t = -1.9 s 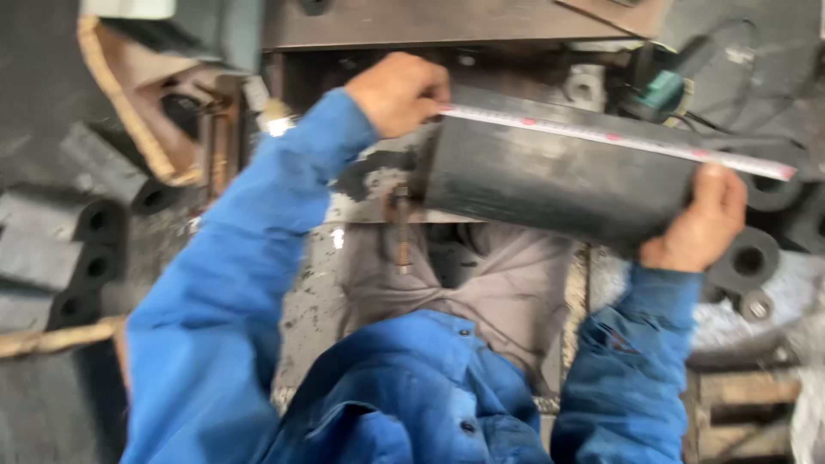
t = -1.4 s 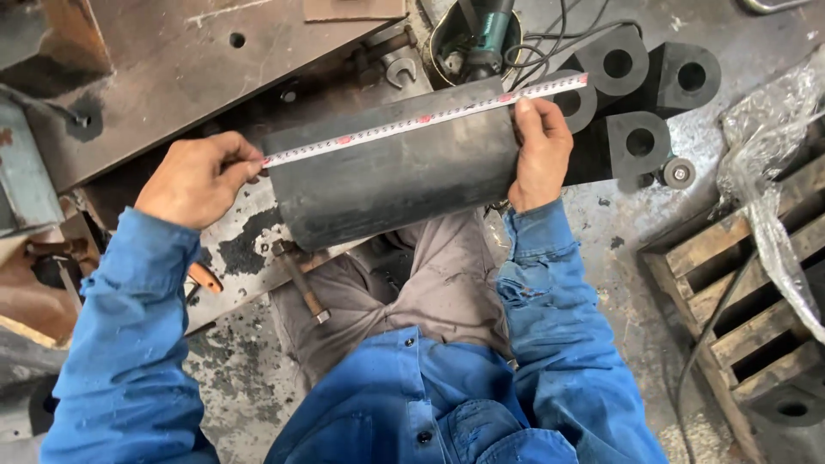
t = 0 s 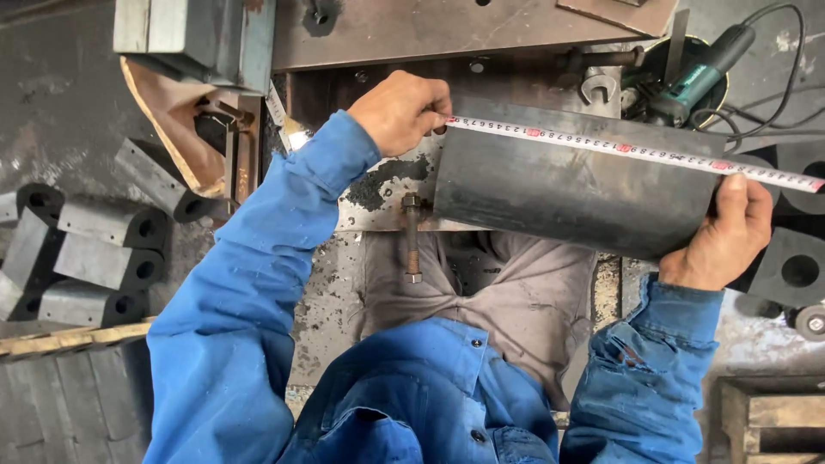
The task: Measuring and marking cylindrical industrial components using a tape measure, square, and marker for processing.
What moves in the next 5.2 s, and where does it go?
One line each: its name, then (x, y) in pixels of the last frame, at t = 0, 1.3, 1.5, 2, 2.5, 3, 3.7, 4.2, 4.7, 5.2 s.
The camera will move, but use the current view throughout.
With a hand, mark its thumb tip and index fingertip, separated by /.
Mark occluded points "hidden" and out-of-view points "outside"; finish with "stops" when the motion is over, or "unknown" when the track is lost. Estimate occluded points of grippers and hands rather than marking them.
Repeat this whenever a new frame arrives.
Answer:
large black rubber D-shaped block: (574, 174) (561, 172) (562, 172) (561, 166) (579, 175) (524, 191) (574, 166) (578, 163) (587, 167) (558, 174)
white measuring tape strip: (625, 150) (597, 153) (597, 152) (614, 147) (298, 148) (264, 228) (265, 221) (304, 179) (302, 169) (296, 170)
left hand: (444, 120)/(442, 114) (439, 124)/(439, 116) (438, 123)/(438, 115) (445, 119)/(444, 112) (327, 249)/(331, 246) (300, 286)/(322, 275) (295, 271)/(309, 259) (326, 245)/(330, 232) (318, 224)/(322, 213) (308, 237)/(291, 227)
right hand: (739, 181)/(733, 177) (735, 185)/(723, 182) (736, 184)/(724, 181) (728, 178)/(720, 176) (723, 226)/(753, 217) (416, 205)/(416, 170) (724, 221)/(727, 193) (709, 231)/(697, 198) (708, 228)/(692, 216) (691, 239)/(666, 217)

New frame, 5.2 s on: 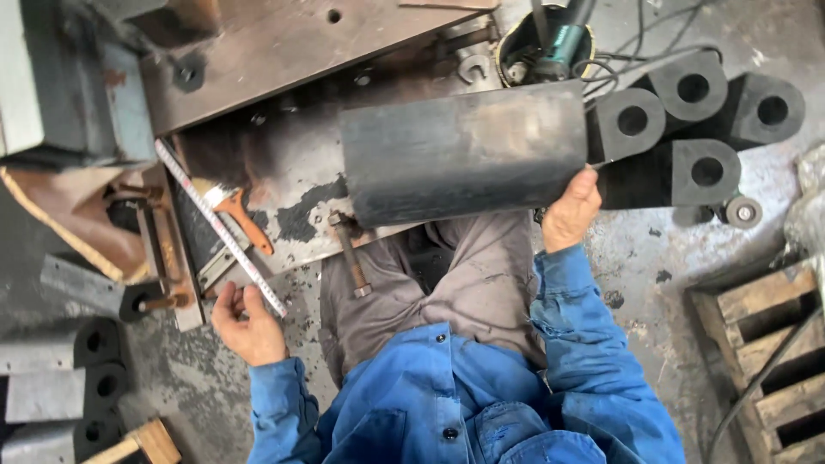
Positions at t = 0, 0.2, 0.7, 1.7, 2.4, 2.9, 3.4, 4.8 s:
large black rubber D-shaped block: (464, 152) (456, 151) (412, 145) (457, 144) (452, 146) (461, 149) stops
white measuring tape strip: (220, 228) (214, 229) (214, 229) (214, 229) (214, 229) (211, 235) (174, 279) (192, 232)
metal try square: (219, 260) (219, 260) (219, 260) (219, 260) (219, 260) (219, 260) (219, 260) (204, 222)
left hand: (251, 290)/(231, 285) (256, 282)/(242, 274) (327, 198)/(327, 183) (332, 234)/(311, 214) (237, 318)/(240, 313) (237, 279)/(231, 279) (235, 307)/(236, 302) (230, 257)/(211, 248)
right hand: (590, 171)/(568, 160) (583, 174)/(576, 160) (543, 153)/(550, 135) (569, 164)/(563, 174) (552, 172)/(586, 144) (520, 221)/(524, 211) (410, 272)/(406, 258) (338, 304)/(333, 294)

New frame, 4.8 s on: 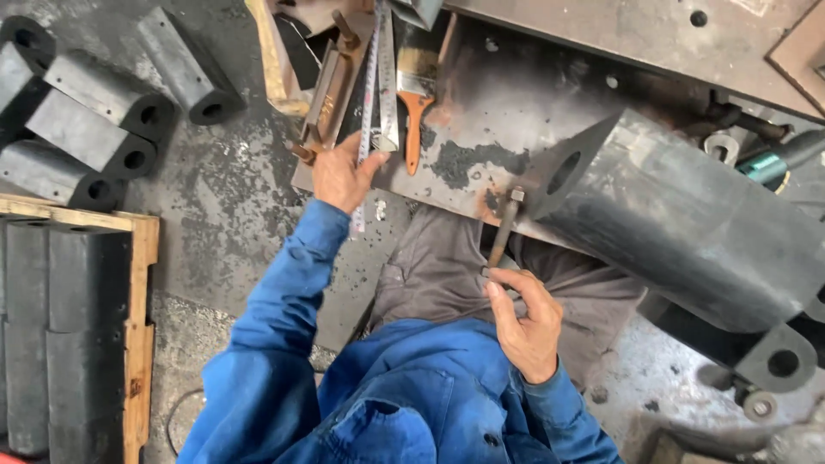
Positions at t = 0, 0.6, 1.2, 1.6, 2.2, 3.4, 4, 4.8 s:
white measuring tape strip: (369, 110) (374, 159) (411, 235) (368, 121) (370, 133) hidden (378, 134) (378, 134)
metal try square: (388, 110) (392, 213) (557, 385) (715, 407) outside outside outside outside
left hand: (385, 157)/(370, 136) (412, 242)/(396, 223) (440, 328)/(444, 314) (388, 167)/(376, 167) (378, 149)/(357, 148) outside outside outside
right hand: (493, 283)/(495, 271) (456, 266)/(464, 235) (548, 397)/(541, 365) unknown

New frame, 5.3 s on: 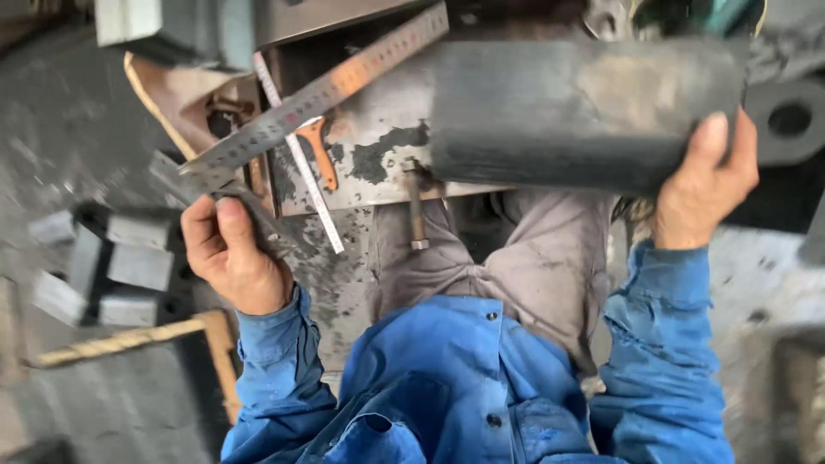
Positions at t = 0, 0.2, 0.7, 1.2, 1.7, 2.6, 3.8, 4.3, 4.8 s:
large black rubber D-shaped block: (586, 113) (607, 113) (624, 142) (611, 151) (624, 134) stops
metal try square: (258, 138) (247, 178) (340, 235) (513, 227) (506, 197) (536, 238) (526, 238) (513, 231) (522, 212)
left hand: (223, 206)/(220, 198) (218, 232)/(214, 221) (318, 232)/(320, 215) (487, 223)/(513, 213) (486, 239)/(504, 221) (501, 241)/(512, 253) (491, 245)/(507, 263) (499, 272)/(507, 282) (493, 250)/(484, 233)
right hand: (714, 120)/(721, 93) (738, 79)/(723, 105) outside/(744, 7) (643, 152)/(687, 117) (518, 252)/(541, 205) (515, 203)/(556, 158) (527, 211)/(562, 175) (528, 212)/(562, 176) (535, 198)/(558, 163)

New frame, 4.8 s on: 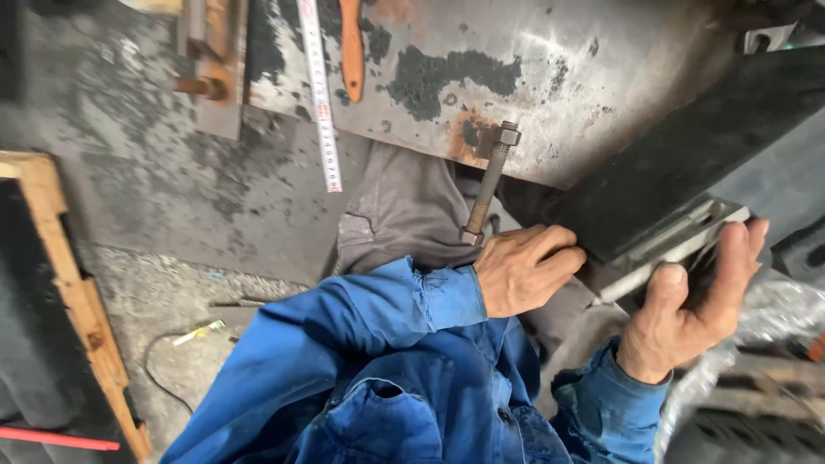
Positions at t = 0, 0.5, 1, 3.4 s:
large black rubber D-shaped block: (703, 155) (718, 177) (670, 160) hidden
metal try square: (644, 264) (250, 171) outside hidden
left hand: (571, 276)/(578, 260) (275, 180)/(286, 185) (328, 22)/(354, 29) outside
right hand: (684, 266)/(724, 236) (751, 223)/outside outside outside

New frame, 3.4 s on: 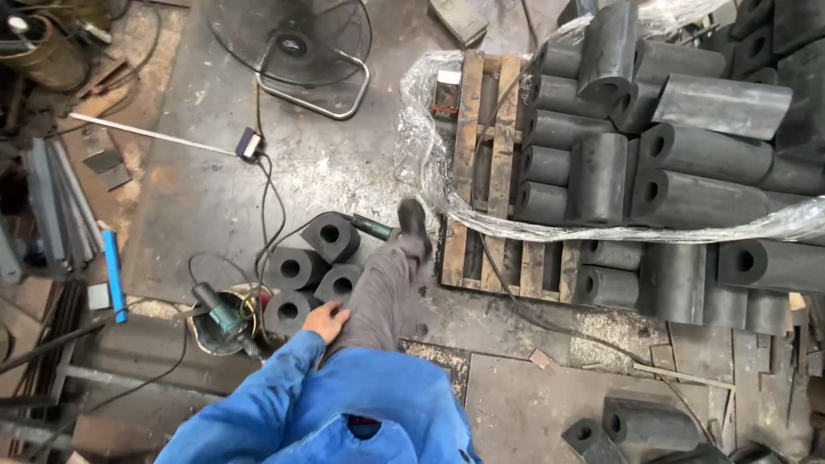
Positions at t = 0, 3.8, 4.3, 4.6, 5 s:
left hand: (349, 311)/(339, 302) (479, 110)/(486, 120) (461, 98)/(466, 104) (441, 145)/(448, 154) (451, 164)/(459, 167)

